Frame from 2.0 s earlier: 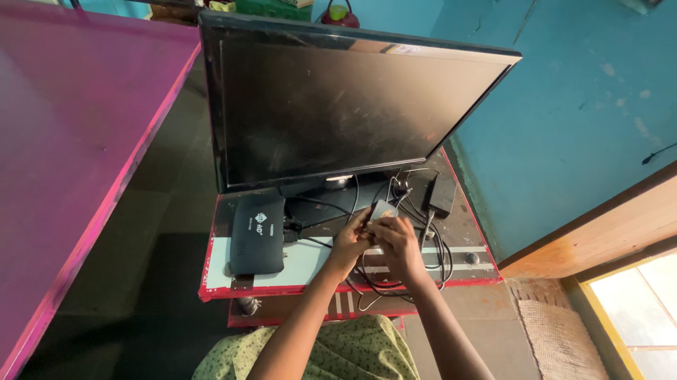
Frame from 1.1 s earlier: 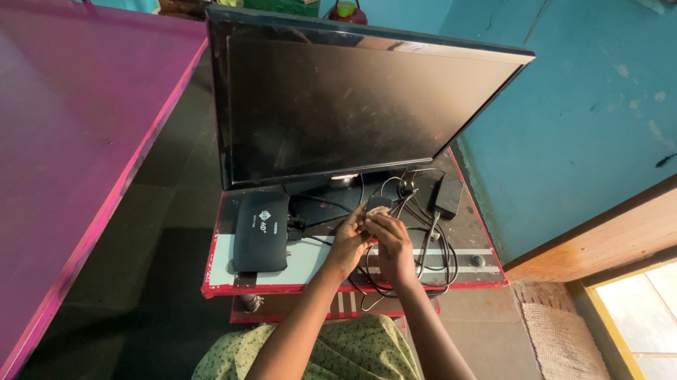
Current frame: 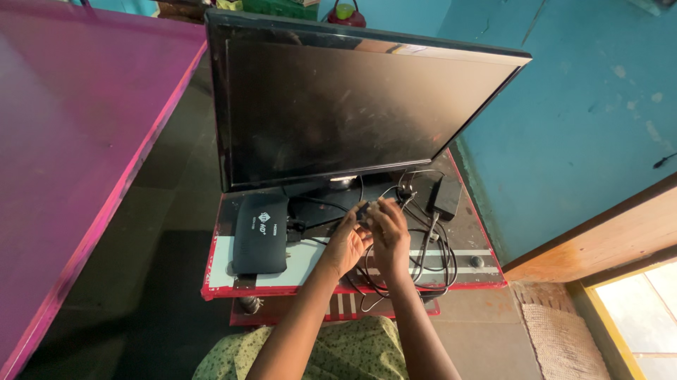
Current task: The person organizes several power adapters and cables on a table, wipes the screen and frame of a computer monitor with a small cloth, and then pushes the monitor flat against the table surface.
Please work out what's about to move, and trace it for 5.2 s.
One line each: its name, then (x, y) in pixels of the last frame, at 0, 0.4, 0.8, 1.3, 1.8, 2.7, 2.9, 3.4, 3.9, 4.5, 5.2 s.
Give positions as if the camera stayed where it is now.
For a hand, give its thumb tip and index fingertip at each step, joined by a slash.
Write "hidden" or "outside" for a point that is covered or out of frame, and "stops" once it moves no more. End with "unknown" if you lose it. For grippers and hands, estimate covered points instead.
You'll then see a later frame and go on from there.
left hand: (349, 214)/(365, 205) (347, 213)/(363, 214) (346, 216)/(361, 213) (348, 214)/(356, 212) (349, 218)/(357, 214) (342, 215)/(356, 206) (343, 214)/(357, 206) (338, 211)/(352, 198) (363, 221)/(366, 206) (343, 212)/(354, 199) (342, 212)/(355, 198)
right hand: (372, 220)/(371, 208) (364, 231)/(357, 210) (387, 219)/(382, 205) (373, 222)/(369, 209) (366, 228)/(359, 209) (368, 231)/(366, 222) (372, 223)/(368, 209) (365, 238)/(361, 215) (383, 209)/(374, 195) (367, 240)/(364, 228) (378, 232)/(377, 215)

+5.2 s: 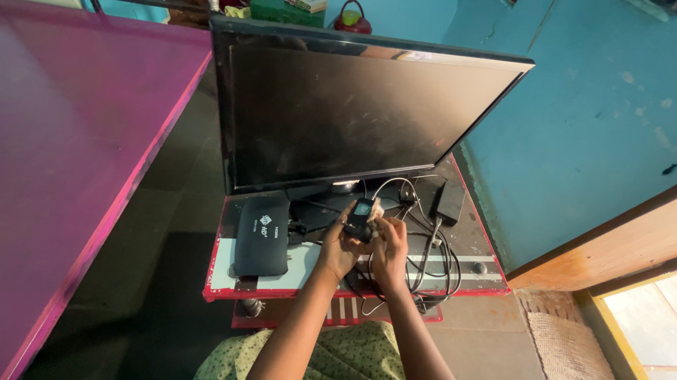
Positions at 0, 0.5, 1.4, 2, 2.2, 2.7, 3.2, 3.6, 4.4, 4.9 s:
black wall adapter with label: (361, 218) (368, 227) (367, 233) (361, 229) (356, 225) (364, 221) (371, 226) (374, 223) (365, 230) (365, 230)
small beige cloth: (377, 212) (389, 207) (398, 201) (408, 222) (415, 226) (459, 208) (442, 222) (442, 219) (441, 213) (453, 191)
tangled loops of black cable: (421, 266) (421, 266) (421, 266) (421, 266) (421, 266) (421, 266) (421, 266) (421, 266) (435, 270) (434, 271)
left hand: (343, 216)/(356, 202) (352, 221)/(363, 212) (352, 227)/(367, 216) (346, 223)/(359, 209) (341, 221)/(353, 205) (365, 231)/(358, 205) (388, 245)/(376, 218) (390, 246)/(384, 222) (407, 259)/(405, 262) (405, 271)/(401, 275)
right hand: (379, 236)/(377, 219) (396, 219)/(383, 201) (399, 204)/(396, 192) (410, 221)/(411, 214) (416, 233)/(419, 223) (466, 205)/(465, 198) (449, 216)/(440, 211) (444, 224)/(443, 204) (448, 224)/(446, 208) (457, 198)/(448, 193)

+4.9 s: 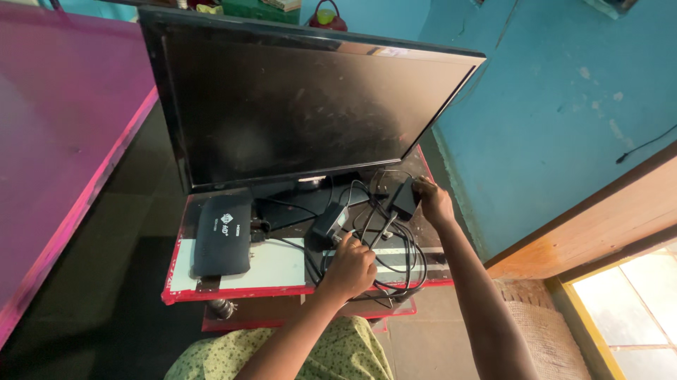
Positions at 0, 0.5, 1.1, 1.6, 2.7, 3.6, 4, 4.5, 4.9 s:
small beige cloth: (419, 183) (396, 199) (415, 182) (406, 201) (421, 201) (393, 201) (400, 198) (405, 212) (394, 213)
left hand: (369, 262)/(366, 266) (369, 260)/(371, 249) (370, 260)/(371, 248) (370, 260)/(371, 247) (370, 259)/(371, 245) (370, 260)/(371, 248) (369, 259)/(371, 244) (372, 260)/(372, 253) (380, 269)/(377, 251)
right hand: (423, 190)/(414, 185) (408, 210)/(395, 196) (426, 188)/(416, 177) (416, 215)/(399, 203) (417, 208)/(418, 203) (392, 238)/(386, 210) (396, 230)/(394, 205) (399, 230)/(400, 216) (393, 227)/(389, 217)

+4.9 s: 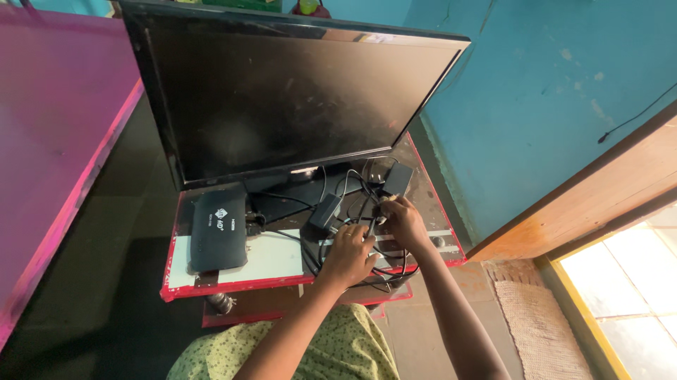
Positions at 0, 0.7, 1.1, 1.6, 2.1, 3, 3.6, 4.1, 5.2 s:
small beige cloth: (387, 201) (371, 202) (393, 191) (395, 194) (398, 191) (394, 189) (354, 174) (366, 165) (343, 181)
black power cord plug: (372, 186) (372, 186) (376, 185) (377, 174) (376, 169) (345, 154) (343, 170) (351, 183) (343, 182)
tangled loops of black cable: (381, 250) (380, 254) (377, 253) (376, 250) (376, 249) (369, 248) (361, 251) (356, 250) (366, 253)
left hand: (377, 256)/(373, 239) (372, 248)/(368, 229) (379, 204)/(376, 198) (383, 193)/(383, 176) (385, 178)/(380, 170) (351, 156)/(346, 144) (344, 174)/(348, 157) (348, 186)/(354, 167) (343, 179)/(347, 172)
right hand: (387, 214)/(382, 205) (373, 213)/(365, 211) (390, 205)/(389, 194) (397, 200)/(400, 189) (403, 200)/(402, 192) (400, 201)/(397, 191) (362, 182)/(362, 174) (373, 166)/(375, 158) (346, 189)/(345, 182)

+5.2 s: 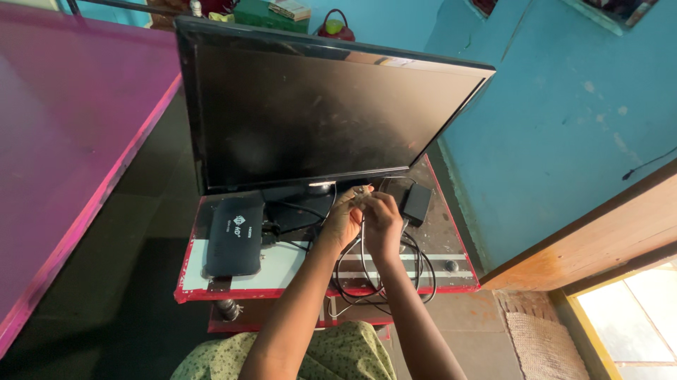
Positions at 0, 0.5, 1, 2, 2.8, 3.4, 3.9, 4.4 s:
small beige cloth: (362, 196) (368, 194) (359, 199) (378, 192) (376, 205) (369, 187) (387, 215) (368, 213)
right hand: (365, 205)/(364, 198) (377, 197)/(374, 187) (365, 213)/(358, 203) (383, 198)/(380, 191) (383, 205)/(383, 199) (376, 197)/(373, 188) (394, 227)/(389, 222) (369, 212)/(372, 205)

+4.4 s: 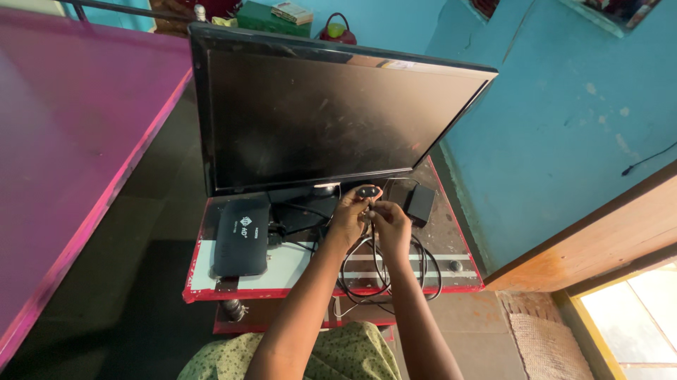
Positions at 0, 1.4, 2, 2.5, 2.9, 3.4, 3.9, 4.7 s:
small beige cloth: (370, 213) (387, 240) (401, 236) (374, 252) (379, 259) (386, 270) (426, 269) (423, 225)
left hand: (370, 198)/(374, 187) (372, 202)/(357, 178) (374, 246)/(390, 220) (369, 237)/(378, 222) (382, 262)/(395, 243) (385, 238)/(392, 228) (371, 235)/(376, 231) (416, 231)/(409, 237)
right hand: (372, 213)/(374, 205) (390, 249)/(393, 243) (410, 234)/(409, 229) (374, 262)/(375, 252) (383, 266)/(384, 262) (383, 269)/(389, 269) (429, 271)/(426, 264) (429, 221)/(422, 217)

